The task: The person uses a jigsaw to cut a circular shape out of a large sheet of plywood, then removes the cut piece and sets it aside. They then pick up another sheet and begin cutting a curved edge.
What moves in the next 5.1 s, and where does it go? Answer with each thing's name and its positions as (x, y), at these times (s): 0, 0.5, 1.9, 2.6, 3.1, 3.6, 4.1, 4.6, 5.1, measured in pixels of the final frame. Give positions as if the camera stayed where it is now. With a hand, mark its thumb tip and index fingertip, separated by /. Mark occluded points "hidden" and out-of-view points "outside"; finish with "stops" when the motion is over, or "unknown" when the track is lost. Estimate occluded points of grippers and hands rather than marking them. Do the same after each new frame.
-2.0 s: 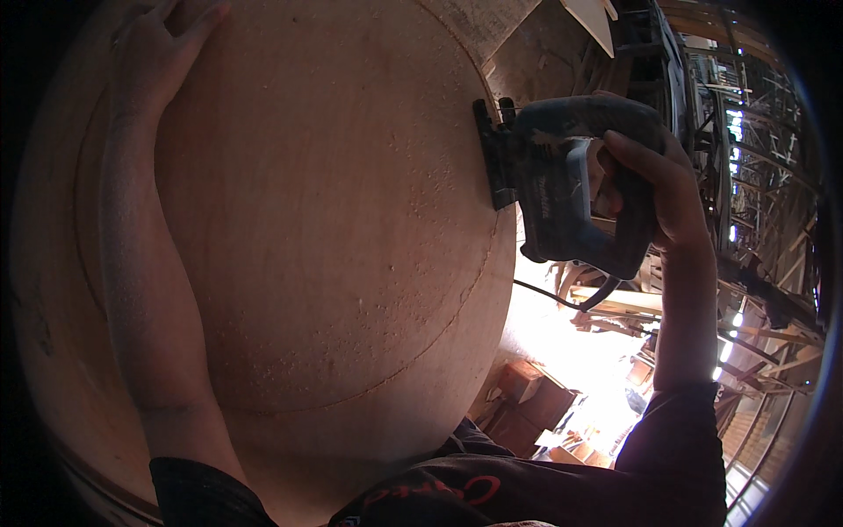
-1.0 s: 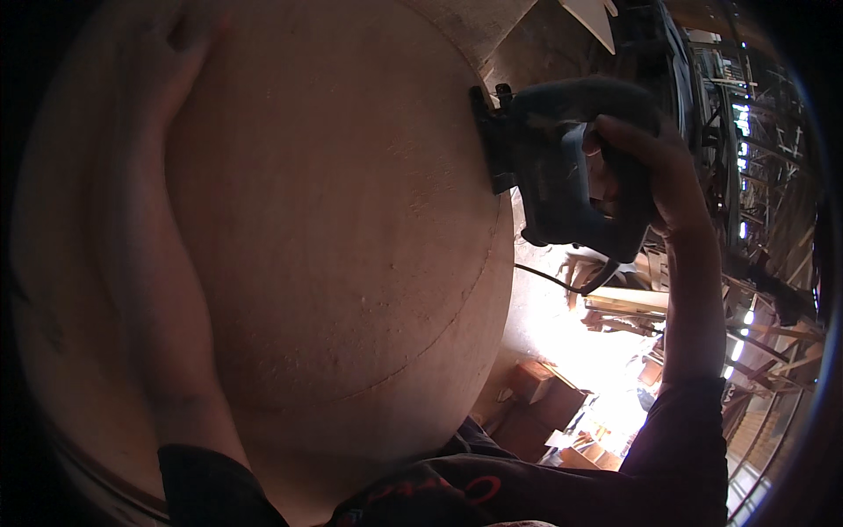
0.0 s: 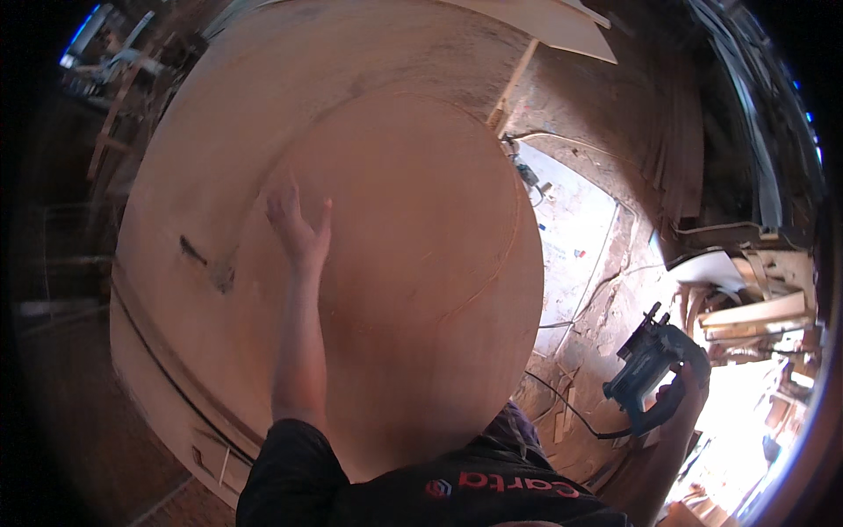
dark teal corded jigsaw: (653, 372) (627, 356) (652, 304) (539, 81) (405, 48) (399, 59) stops
plywood sheet with circular cutout: (402, 362) (402, 362) (360, 357) (247, 424) (296, 464) (246, 343) (474, 202) (638, 322) (696, 368)
left hand: (323, 204)/(293, 185) (398, 480)/(393, 486) (351, 497)/(336, 468) outside/(315, 518) outside/(380, 524) (353, 502)/(314, 474) (284, 385)/(288, 331) (550, 285)/(567, 268) (533, 334)/(530, 333)
right hand: (684, 353)/(688, 344) (668, 325)/(669, 319) (674, 263)/(672, 255) (573, 58)/(565, 53) (442, 28)/(427, 30) (473, 91)/(445, 116) (669, 301)/(645, 272) (684, 423)/(678, 405) (700, 398)/(697, 391)

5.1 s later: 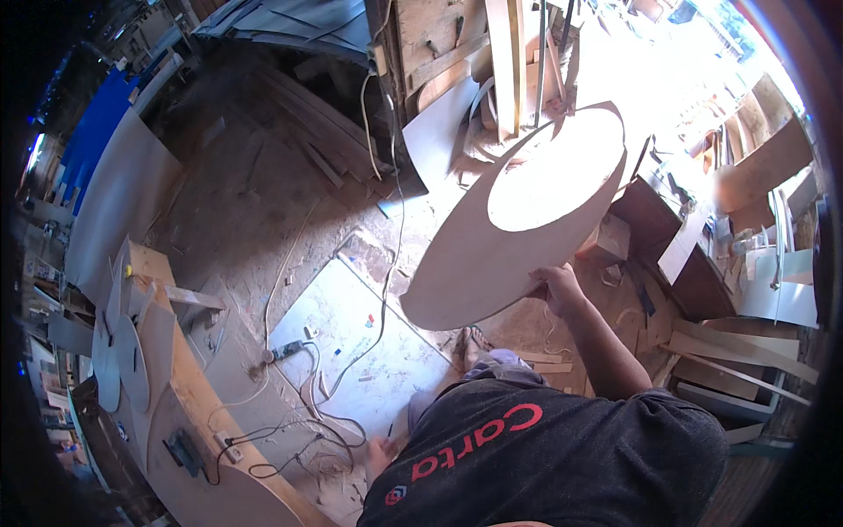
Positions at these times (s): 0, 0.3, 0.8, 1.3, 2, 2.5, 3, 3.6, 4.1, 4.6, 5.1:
plywood sheet with circular cutout: (501, 244) (524, 192) (503, 158) (461, 174) (440, 141) hidden hidden hidden hidden hidden hidden
round plywood disc: (244, 501) (244, 501) (244, 501) (244, 501) (244, 501) (244, 501) (244, 501) outside outside outside outside
left hand: (378, 433)/(381, 429) (387, 421)/(387, 417) (310, 286)/(305, 284) (430, 361)/(424, 368) (486, 317)/(478, 328) (519, 404)/(522, 404) (520, 398)/(520, 396) (465, 492)/(469, 488) outside outside outside
right hand: (535, 266)/(530, 257) (541, 194)/(538, 195) (527, 143)/(524, 145) (493, 136)/(496, 128) (453, 161)/(453, 161) (393, 230)/(394, 229) (323, 362)/(325, 358) (273, 500)/(271, 501) outside outside outside

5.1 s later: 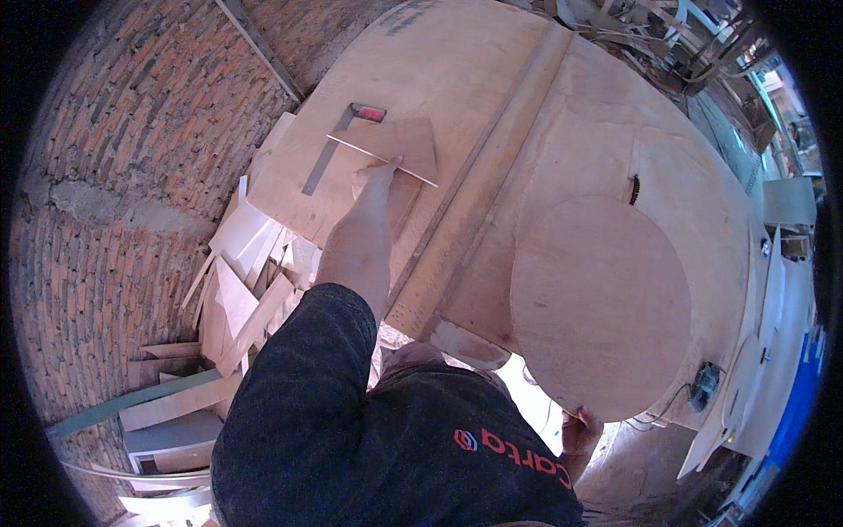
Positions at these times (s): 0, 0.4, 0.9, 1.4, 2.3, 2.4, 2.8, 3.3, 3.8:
round plywood disc: (599, 310) (584, 304) (524, 157) (470, 102) (470, 102) (470, 102) (470, 102) hidden hidden
large angular plywood offcut: (395, 145) (403, 137) (293, 190) (232, 349) (353, 504) (349, 509) outside outside (340, 505)
small triangular plywood offcut: (406, 198) (406, 198) (406, 198) (412, 197) (366, 505) (365, 505) outside outside (353, 500)
left hand: (399, 161)/(376, 174) (413, 155)/(399, 160) (292, 207)/(289, 208) (251, 372)/(247, 359) (360, 493)/(348, 469) (363, 501)/(349, 477) outside outside/(398, 520) (516, 476)/(524, 471)
right hand: (584, 409)/(593, 388) (581, 407)/(588, 385) (554, 235)/(553, 235) (407, 202)/(415, 169) (352, 482)/(329, 476) (359, 487)/(337, 482) outside/(390, 512) (394, 518)/(400, 513) (346, 487)/(352, 485)

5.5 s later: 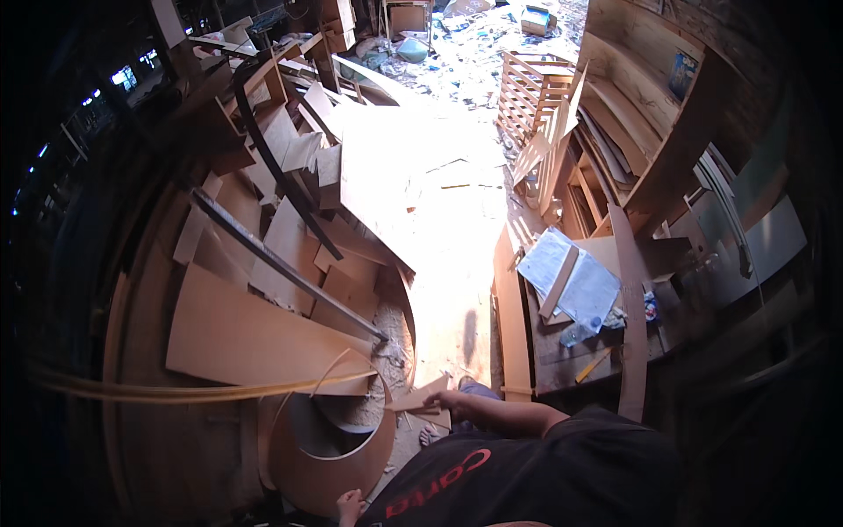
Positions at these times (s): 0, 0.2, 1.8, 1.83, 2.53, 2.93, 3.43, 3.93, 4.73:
small triangular plywood offcut: (429, 412) (431, 388) hidden hidden hidden hidden hidden hidden hidden
left hand: (364, 488)/(366, 490) (340, 452)/(344, 454) (508, 497)/(510, 496) (516, 491)/(519, 490) (539, 521)/(537, 518) outside outside outside outside
right hand: (435, 401)/(434, 403) (434, 361)/(434, 365) (436, 344)/(434, 339) (429, 343)/(427, 338) (385, 473)/(384, 470) (370, 492)/(369, 486) outside outside outside

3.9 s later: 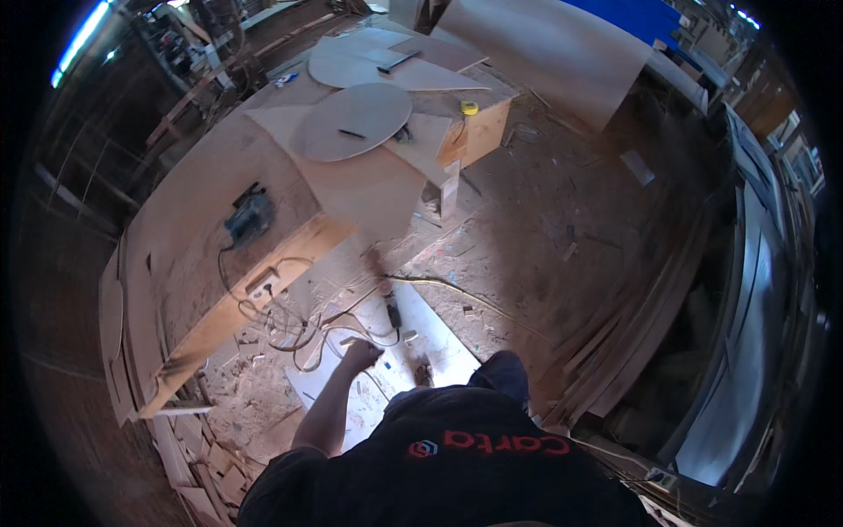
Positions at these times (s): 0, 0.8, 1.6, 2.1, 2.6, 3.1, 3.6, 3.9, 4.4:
semicircular plywood sheet: (382, 69) (382, 69) (382, 69) (382, 69) (382, 69) (382, 69) (382, 69) (382, 69) (355, 74)
left hand: (385, 352)/(377, 357) (533, 188)/(530, 189) (540, 85)/(536, 88) (517, 58)/(513, 61) (465, 34)/(462, 37) (439, 32)/(436, 35) (423, 33)/(426, 38) (448, 52)/(446, 57) (445, 60)/(443, 65)
right hand: (543, 421)/(542, 419) (608, 227)/(607, 228) (612, 160)/(613, 164) (579, 71)/(579, 72) (528, 71)/(528, 73) (433, 29)/(433, 31) (354, 38)/(355, 44) (314, 51)/(318, 62) (313, 59)/(315, 64)

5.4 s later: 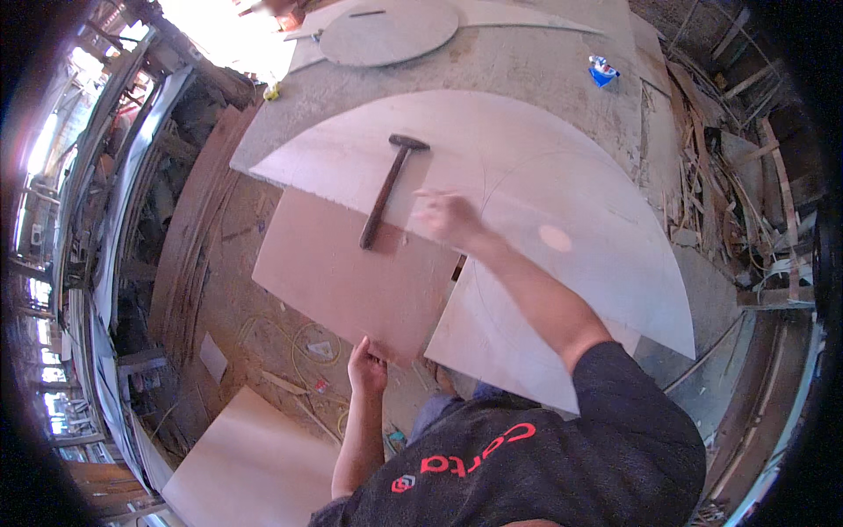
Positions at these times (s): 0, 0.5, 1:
dark hammer: (389, 188) (426, 172) (602, 89)
right hand: (430, 212)/(431, 196) (416, 172)/(420, 159) (544, 115)/(551, 99)

